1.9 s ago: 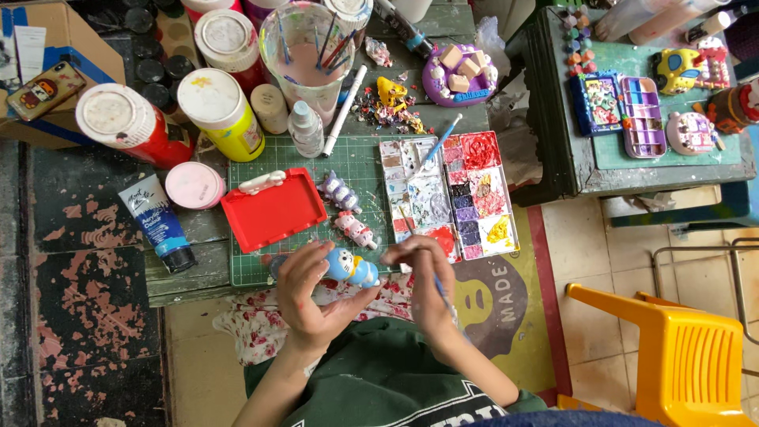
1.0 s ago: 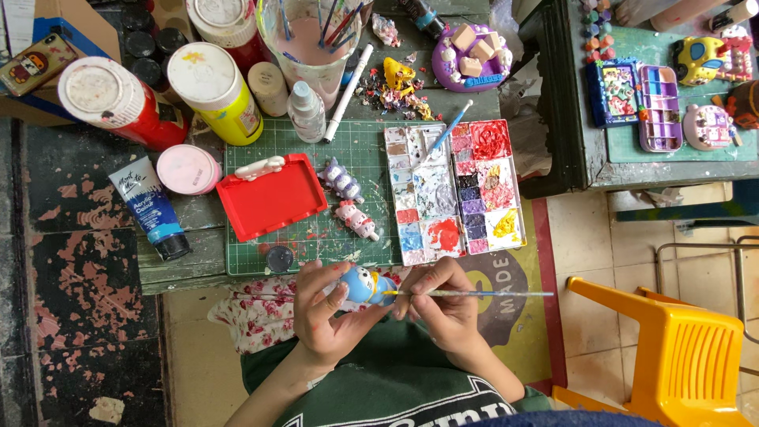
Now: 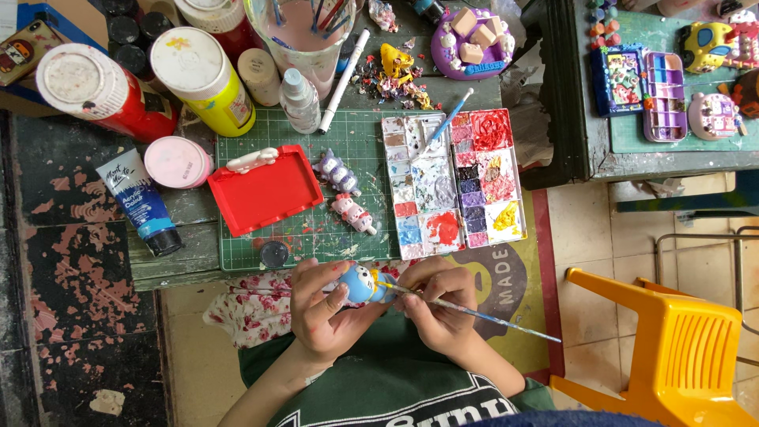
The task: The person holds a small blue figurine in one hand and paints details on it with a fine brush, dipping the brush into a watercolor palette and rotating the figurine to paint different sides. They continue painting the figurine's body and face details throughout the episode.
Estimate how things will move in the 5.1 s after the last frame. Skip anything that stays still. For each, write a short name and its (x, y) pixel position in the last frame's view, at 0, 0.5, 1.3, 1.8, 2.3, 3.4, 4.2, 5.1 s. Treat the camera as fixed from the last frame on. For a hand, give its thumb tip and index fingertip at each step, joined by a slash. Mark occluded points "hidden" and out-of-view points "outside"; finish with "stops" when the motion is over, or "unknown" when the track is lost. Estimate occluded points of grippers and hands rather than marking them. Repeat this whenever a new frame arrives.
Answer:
long thin paint-flecked blue paintbrush: (472, 312) (472, 315) (471, 317) (472, 324) (471, 329) (468, 330) (474, 320) (474, 322)
right hand: (409, 293)/(430, 290) (409, 295)/(430, 292) (411, 296)/(430, 295) (407, 301)/(428, 301) (403, 308)/(425, 308) (396, 311)/(418, 310) (407, 303)/(428, 302) (405, 303)/(426, 301)

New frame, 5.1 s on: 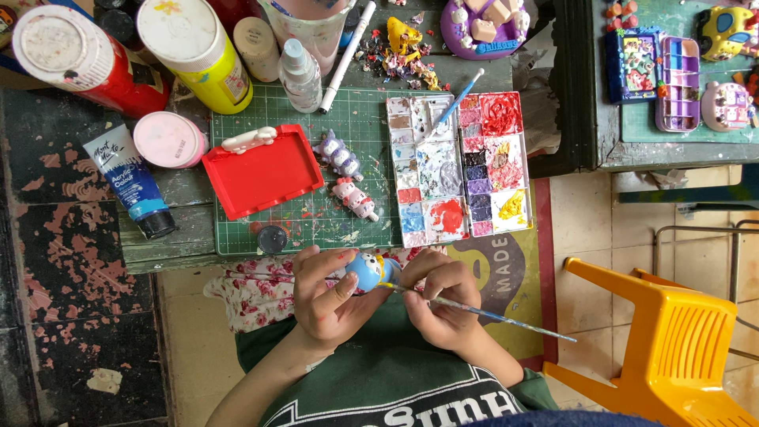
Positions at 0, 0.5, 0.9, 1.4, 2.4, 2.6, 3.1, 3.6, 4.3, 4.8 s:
small blue figurine with yellow scarf: (374, 272) (362, 265) (352, 257) (323, 253) (362, 273) (365, 276) stops
long thin paint-flecked blue paintbrush: (479, 312) (564, 269) (581, 247) (553, 246) (464, 298) (479, 288) (478, 307) stops
left hand: (390, 281)/(352, 279) (389, 280)/(329, 258) (381, 281)/(318, 244) (355, 275)/(289, 244) (387, 285)/(331, 277) (393, 287)/(335, 281) (390, 285)/(338, 280) stops
right hand: (408, 291)/(430, 290) (508, 221)/(524, 225) (546, 220)/(555, 221) (527, 224)/(528, 224) (407, 292)/(416, 284) (419, 286)/(425, 281) (411, 287)/(421, 282) stops

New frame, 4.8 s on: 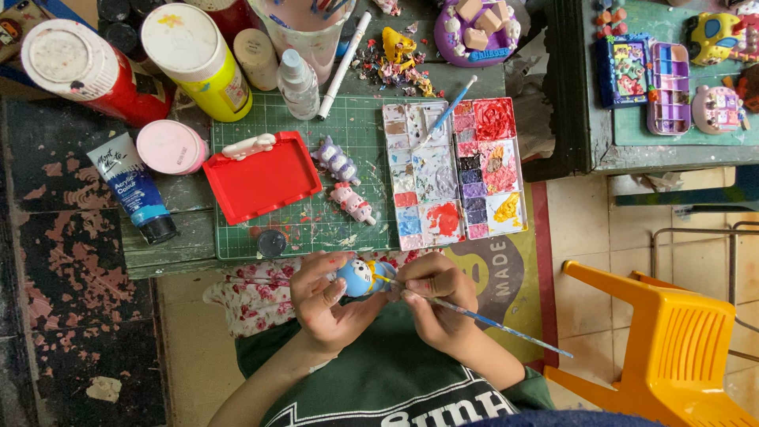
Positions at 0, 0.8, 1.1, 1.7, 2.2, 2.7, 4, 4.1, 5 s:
small blue figurine with yellow scarf: (366, 278) (368, 276) (367, 276) (367, 276) (368, 275) (367, 274) (360, 253) (363, 258) (367, 269)
long thin paint-flecked blue paintbrush: (474, 316) (476, 324) (475, 329) (472, 336) (470, 337) (478, 336) (475, 297) (474, 303) (475, 310)
left hand: (389, 288)/(340, 286) (389, 289)/(339, 284) (386, 288)/(341, 283) (386, 289)/(342, 281) (385, 286)/(341, 280) (386, 288)/(341, 281) (390, 270)/(330, 251) (390, 274)/(332, 256) (388, 282)/(339, 272)
right hand: (408, 291)/(419, 287) (403, 297)/(419, 294) (401, 302)/(416, 299) (394, 306)/(411, 303) (390, 309)/(409, 306) (397, 308)/(411, 301) (410, 277)/(423, 272) (409, 279)/(426, 275) (407, 284)/(426, 280)

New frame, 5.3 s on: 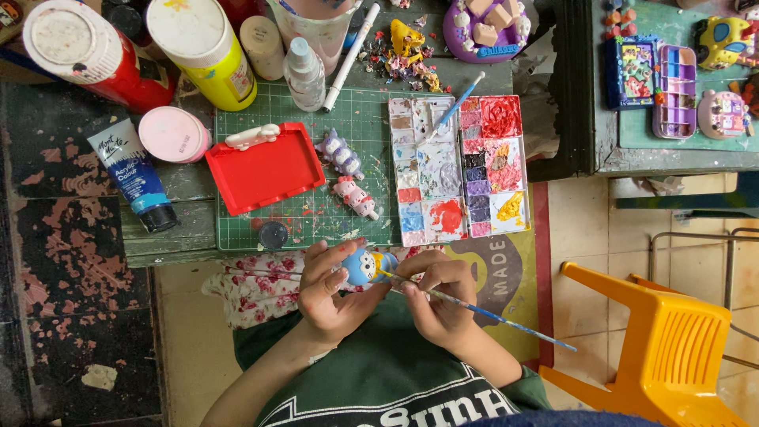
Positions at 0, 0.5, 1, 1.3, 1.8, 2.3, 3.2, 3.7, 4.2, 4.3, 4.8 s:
small blue figurine with yellow scarf: (369, 267) (370, 266) (370, 266) (360, 265) (338, 256) (354, 256) (370, 269) stops
long thin paint-flecked blue paintbrush: (478, 310) (479, 308) (479, 309) (568, 265) (564, 239) (569, 238) (481, 312) (483, 309) (482, 310) (485, 310) (483, 316)
left hand: (389, 279)/(342, 269) (390, 278)/(343, 274) (389, 279)/(342, 273) (388, 278)/(327, 259) (371, 278)/(308, 250) (385, 276)/(324, 249) (399, 286)/(347, 273) stops
right hand: (408, 282)/(428, 279) (409, 281)/(428, 280) (412, 284)/(429, 282) (511, 234)/(521, 237) (524, 221)/(530, 222) (539, 218)/(546, 220) (411, 289)/(430, 287) stops

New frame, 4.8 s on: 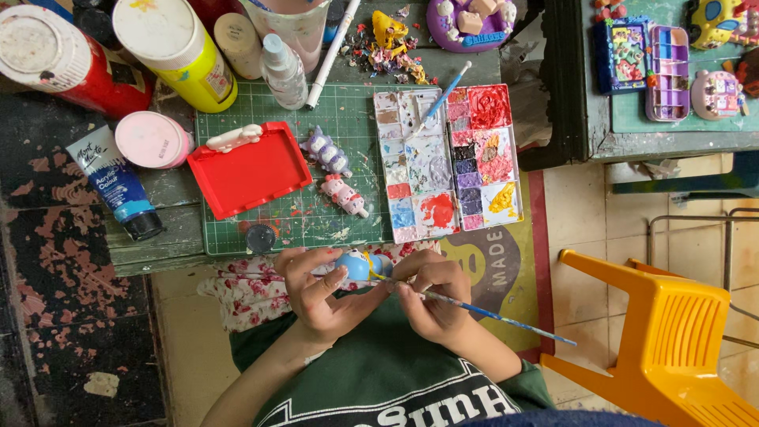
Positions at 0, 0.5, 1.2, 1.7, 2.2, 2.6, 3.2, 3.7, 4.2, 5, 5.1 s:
small blue figurine with yellow scarf: (364, 266) (364, 267) (364, 267) (363, 265) (359, 252) (354, 248) (368, 261) (369, 267) stops
long thin paint-flecked blue paintbrush: (474, 308) (474, 312) (476, 310) (473, 309) (486, 272) (471, 247) (465, 254) (467, 254) (471, 258) (483, 288) (483, 286)
left hand: (391, 282)/(341, 273) (390, 282)/(342, 272) (390, 283)/(340, 273) (386, 280)/(338, 270) (391, 274)/(327, 249) (383, 279)/(321, 224) (393, 287)/(347, 237) (395, 283)/(350, 247) (396, 283)/(349, 253) stops
right hand: (402, 283)/(420, 281) (400, 284)/(417, 283) (404, 285)/(421, 283) (399, 283)/(416, 281) (434, 253)/(447, 249) (435, 234)/(438, 232) (427, 260)/(424, 262) (421, 261)/(428, 255) (421, 262)/(434, 256) (412, 279)/(429, 277) (412, 277)/(428, 275)

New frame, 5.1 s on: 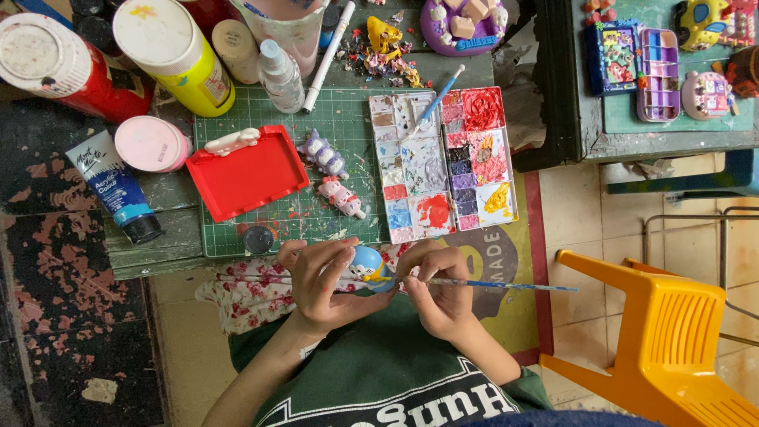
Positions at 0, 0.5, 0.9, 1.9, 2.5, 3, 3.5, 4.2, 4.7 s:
small blue figurine with yellow scarf: (371, 269) (372, 268) (373, 267) (375, 267) (376, 259) (365, 253) (369, 258) stops
long thin paint-flecked blue paintbrush: (479, 283) (478, 280) (480, 279) (483, 287) (484, 292) (477, 255) (475, 280) (475, 275) (481, 269)
left hand: (392, 285)/(350, 253) (392, 286)/(351, 253) (393, 287)/(353, 253) (395, 287)/(353, 253) (394, 282)/(356, 241) (390, 273)/(347, 236) (392, 278)/(351, 244) stops
right hand: (409, 276)/(425, 273) (409, 278)/(425, 273) (413, 274)/(429, 271) (410, 277)/(426, 274) (416, 273)/(431, 271) (430, 250)/(438, 245) (405, 271)/(424, 265) (407, 268)/(424, 262) (412, 263)/(427, 257)

